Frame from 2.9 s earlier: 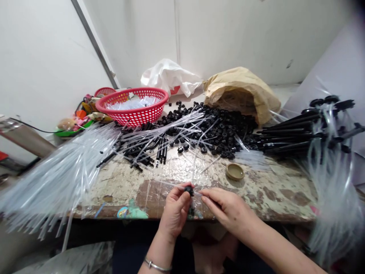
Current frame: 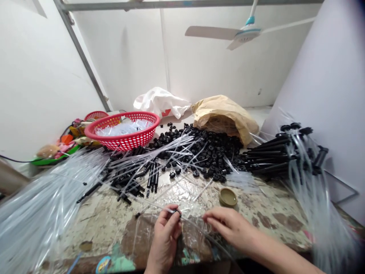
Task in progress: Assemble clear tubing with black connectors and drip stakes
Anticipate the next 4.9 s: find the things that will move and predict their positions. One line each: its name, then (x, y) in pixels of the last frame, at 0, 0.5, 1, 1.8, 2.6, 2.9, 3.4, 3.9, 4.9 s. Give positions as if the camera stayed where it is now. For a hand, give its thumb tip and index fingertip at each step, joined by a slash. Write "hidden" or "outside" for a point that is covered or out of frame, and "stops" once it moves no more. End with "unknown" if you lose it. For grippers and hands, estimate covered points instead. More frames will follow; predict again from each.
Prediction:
round black connector: (178, 213) (177, 219) (187, 222) (188, 218) (184, 225) stops
thin clear tube: (197, 226) (195, 232) (205, 234) (208, 231) (174, 221) (172, 220) (171, 220) (184, 227) (177, 224)
black drip stake: (157, 178) (157, 178) (157, 178) (157, 178) (157, 178) (157, 178) (157, 178) (157, 178) (150, 181)
left hand: (178, 214)/(176, 208) (172, 212)/(178, 210) (188, 219)/(187, 213) (188, 218)/(188, 211) (183, 225)/(185, 218) (180, 227)/(184, 220) (180, 227)/(183, 217) (179, 225)/(182, 217) (180, 229)/(183, 219)

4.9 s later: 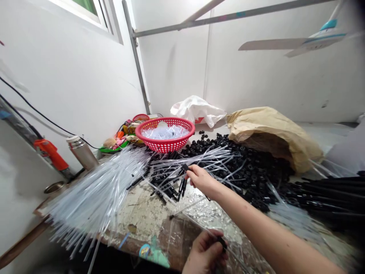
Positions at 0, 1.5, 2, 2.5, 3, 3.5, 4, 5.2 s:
round black connector: (221, 244) (228, 236) (227, 237) (227, 237) (226, 237) (226, 237) (226, 239) hidden
thin clear tube: (216, 238) (254, 243) (241, 243) (235, 242) (236, 242) (235, 243) (234, 245) hidden
black drip stake: (185, 185) outside (270, 259) (260, 257) (263, 258) (260, 257) (256, 256) (316, 251)
left hand: (220, 246)/(221, 235) (227, 235)/(225, 228) (225, 234)/(223, 228) (225, 236)/(224, 229) stops
right hand: (187, 172)/(184, 174) (288, 247)/(278, 248) (261, 246)/(256, 247) (243, 245)/(243, 248) (247, 247)/(246, 250) (243, 246)/(243, 251) (239, 248)/(239, 253) outside/(360, 245)

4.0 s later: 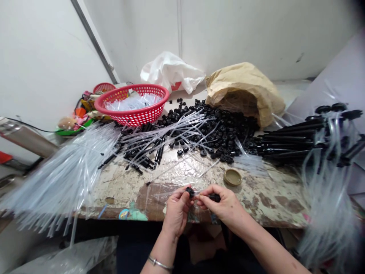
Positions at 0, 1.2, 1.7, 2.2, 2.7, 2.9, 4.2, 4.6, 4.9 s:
black drip stake: (214, 198) (257, 185) (319, 115) (327, 125) hidden hidden hidden hidden hidden
black drip stake: hidden hidden hidden hidden (156, 157) (154, 158) (171, 163) stops
black drip stake: hidden hidden hidden hidden (151, 159) (150, 163) (167, 167) stops
right hand: (198, 197)/(199, 200) (292, 167)/(284, 174) (352, 108)/(345, 112) (354, 110)/(354, 116) (187, 165)/(185, 167) (158, 167)/(154, 165) (182, 143)/(183, 140) (171, 143)/(173, 141) (183, 142)/(181, 144)

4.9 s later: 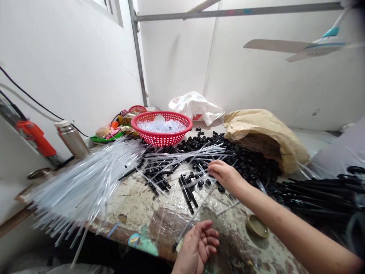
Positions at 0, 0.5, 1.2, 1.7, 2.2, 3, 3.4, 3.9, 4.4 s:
round black connector: hidden hidden hidden hidden hidden hidden (211, 199) (210, 199) (221, 224)
short clear tube: (197, 180) (229, 242) (281, 223) (261, 184) (241, 183) (210, 177) (208, 188) (220, 192) (231, 224)
left hand: (200, 222)/(210, 223) (214, 237)/(221, 232) (217, 235)/(218, 224) (217, 233)/(216, 222) (217, 232)/(219, 224) (216, 236)/(219, 229) (210, 231)/(211, 219) (202, 224)/(201, 209) (222, 238)/(214, 213)
right hand: (210, 172)/(207, 173) (267, 218)/(260, 215) (341, 259)/(309, 239) (277, 202)/(273, 203) (252, 197)/(253, 201) (214, 182)/(213, 188) (211, 202)/(210, 202) (224, 199)/(223, 202) (236, 219)/(239, 229)

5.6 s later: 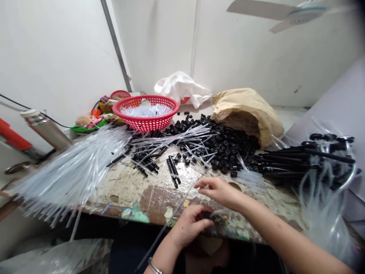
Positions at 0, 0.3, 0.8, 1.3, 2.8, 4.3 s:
thin clear tube with black tip: (170, 222) (156, 234) hidden hidden hidden hidden
round black connector: (210, 216) (208, 220) (206, 217) (196, 201) (201, 200) (194, 199)
thin clear tube: hidden hidden (173, 147) (229, 167) (227, 175) (204, 199)
left hand: (213, 225)/(215, 214) (217, 233)/(218, 218) (213, 229)/(213, 214) (195, 200)/(197, 192) (202, 203)/(201, 192) (192, 198)/(194, 194)
right hand: (202, 191)/(196, 189) (180, 206)/(180, 203) (178, 153)/(176, 151) (263, 187)/(253, 179) (260, 196)/(252, 193) (218, 205)/(210, 202)

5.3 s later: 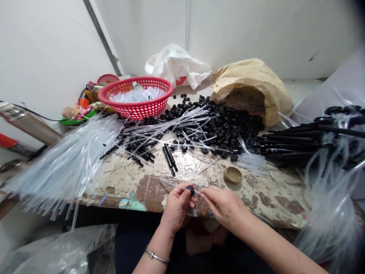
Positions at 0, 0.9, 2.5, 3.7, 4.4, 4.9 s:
black drip stake: (172, 158) (172, 158) (172, 158) (169, 158) (247, 187) (265, 178)
thin clear tube: (197, 193) (197, 195) (214, 204) (200, 197) (212, 205) (220, 199)
right hand: (203, 196)/(198, 198) (202, 198)/(201, 206) unknown

